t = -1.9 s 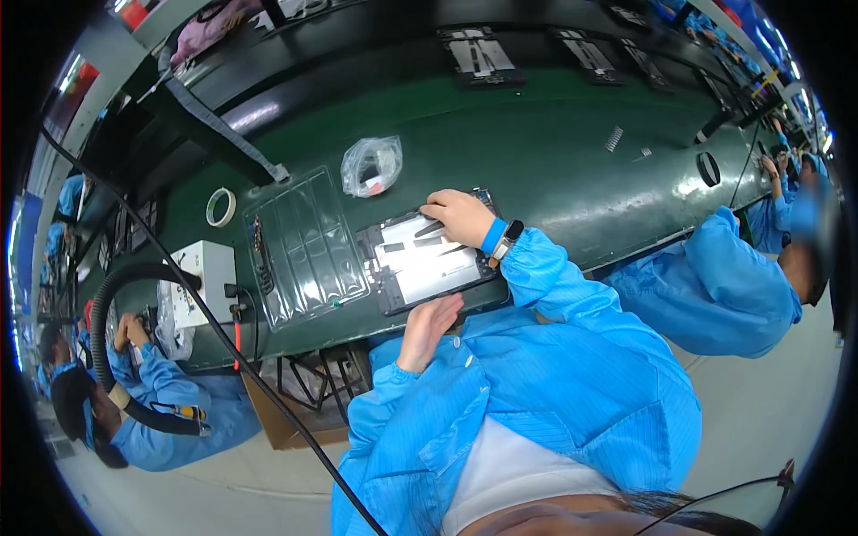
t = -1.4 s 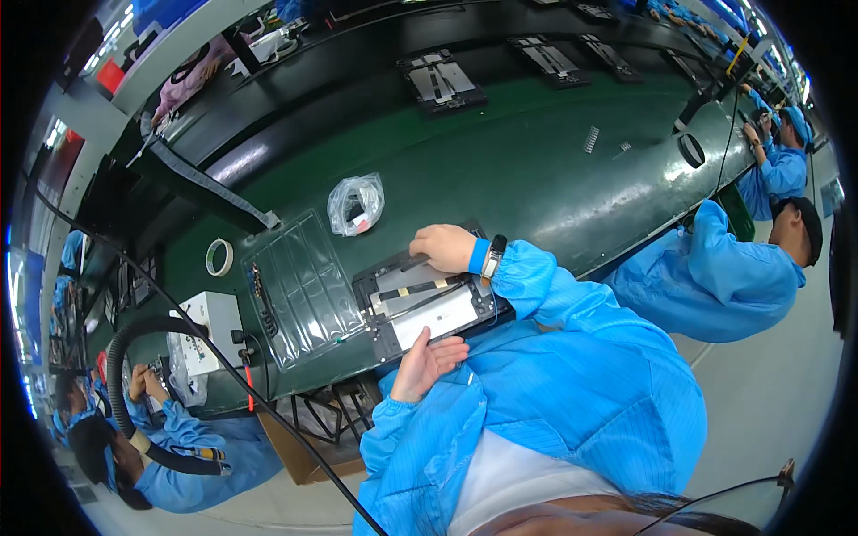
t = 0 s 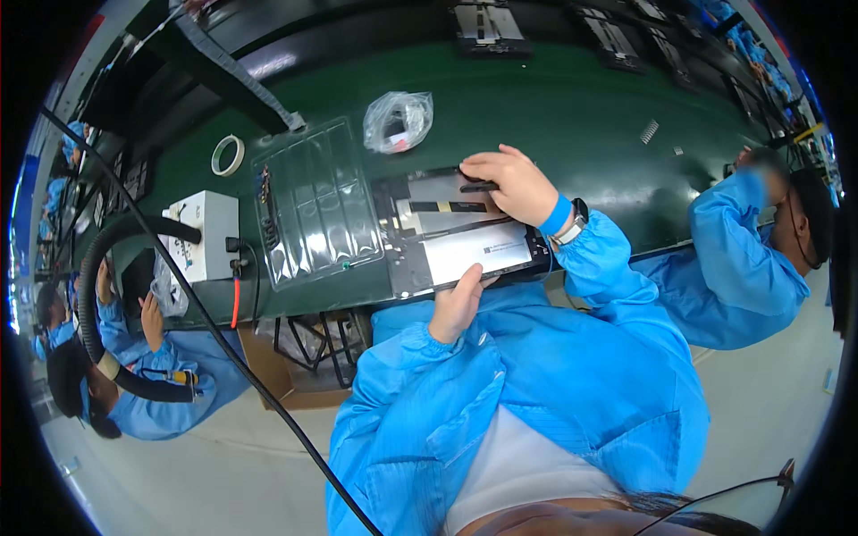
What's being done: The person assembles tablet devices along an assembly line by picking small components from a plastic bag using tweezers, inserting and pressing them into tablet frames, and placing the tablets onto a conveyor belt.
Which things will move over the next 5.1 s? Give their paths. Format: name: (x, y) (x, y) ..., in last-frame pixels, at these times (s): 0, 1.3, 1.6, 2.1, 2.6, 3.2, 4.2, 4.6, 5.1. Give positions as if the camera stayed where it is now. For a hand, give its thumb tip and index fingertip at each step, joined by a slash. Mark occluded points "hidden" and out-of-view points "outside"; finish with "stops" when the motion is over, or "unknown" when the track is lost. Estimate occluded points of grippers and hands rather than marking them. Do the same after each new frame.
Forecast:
open tablet frame with silver panels: (459, 232) (357, 28) (342, 42) (281, 72) stops
black tweezers: (479, 186) (428, 19) (397, 21) (779, 437) hidden hidden (716, 431) (625, 372) (510, 129)
left hand: (475, 269)/(475, 245) (390, 300)/(386, 276) (370, 335)/(362, 314) (386, 276)/(392, 256) (448, 276)/(462, 257) (456, 273)/(468, 253) (424, 500)/(441, 509) (424, 435)/(452, 425) (468, 147)/(469, 128)
right hand: (499, 186)/(466, 169) (404, 24)/(411, 28) (379, 29)/(387, 35) (726, 433)/(725, 459) (723, 503)/(703, 503) (710, 513)/outside (679, 466)/(669, 448) (602, 380)/(576, 392) (480, 135)/(484, 128)

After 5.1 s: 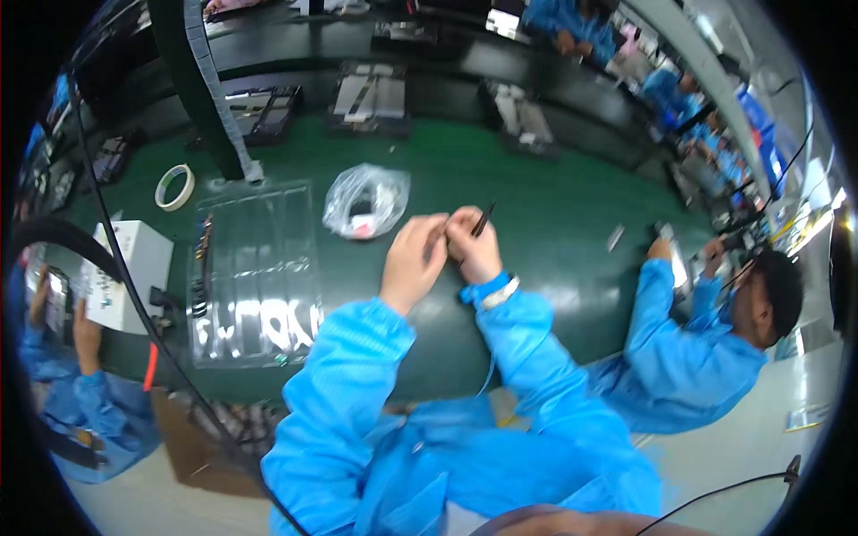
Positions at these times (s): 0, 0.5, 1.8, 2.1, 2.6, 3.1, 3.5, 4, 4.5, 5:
black tweezers: (480, 224) (477, 232) (493, 233) (470, 208) (413, 192) (406, 191) (423, 191) (454, 354) (396, 362) (151, 456)
left hand: (436, 239)/(441, 219) (444, 245)/(448, 224) (435, 243)/(438, 223) (412, 249)/(390, 214) (413, 250)/(388, 217) unknown
right hand: (448, 227)/(452, 220) (450, 235)/(448, 223) (457, 237)/(451, 223) (445, 200)/(429, 200) (390, 203)/(386, 192) (388, 201)/(385, 191) (404, 198)/(402, 186) (422, 363)/(413, 340) (364, 371)/(343, 350) (145, 452)/(149, 455)

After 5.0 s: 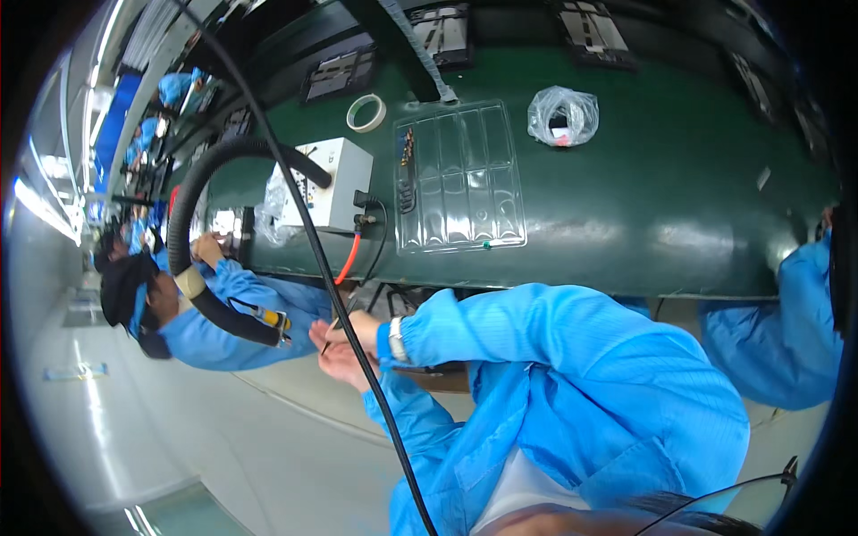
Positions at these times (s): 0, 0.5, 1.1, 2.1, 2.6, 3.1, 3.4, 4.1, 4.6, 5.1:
open tablet frame with silver panels: (593, 32) (593, 32) (593, 32) (650, 80) (619, 235) stops
black tweezers: (330, 335) (476, 284) (702, 159) (749, 188) (698, 178) (656, 178) (654, 183) (658, 185) (666, 178) (721, 228)
left hand: (319, 350)/(311, 327) (406, 368)/(416, 355) (586, 163)/(603, 158) (622, 86)/(615, 83) (560, 245)/(551, 235) (610, 193)/(612, 182) (610, 194)/(617, 180) (608, 196)/(620, 171) (606, 198)/(619, 172) (565, 256)/(577, 236)
right hand: (324, 332)/(327, 335) (466, 289)/(454, 293) (691, 151)/(687, 144) (735, 163)/(735, 159) (681, 182)/(675, 173) (640, 187)/(634, 180) (639, 190)/(633, 182) (642, 193)/(636, 183) (643, 186)/(640, 178) (708, 223)/(707, 216)

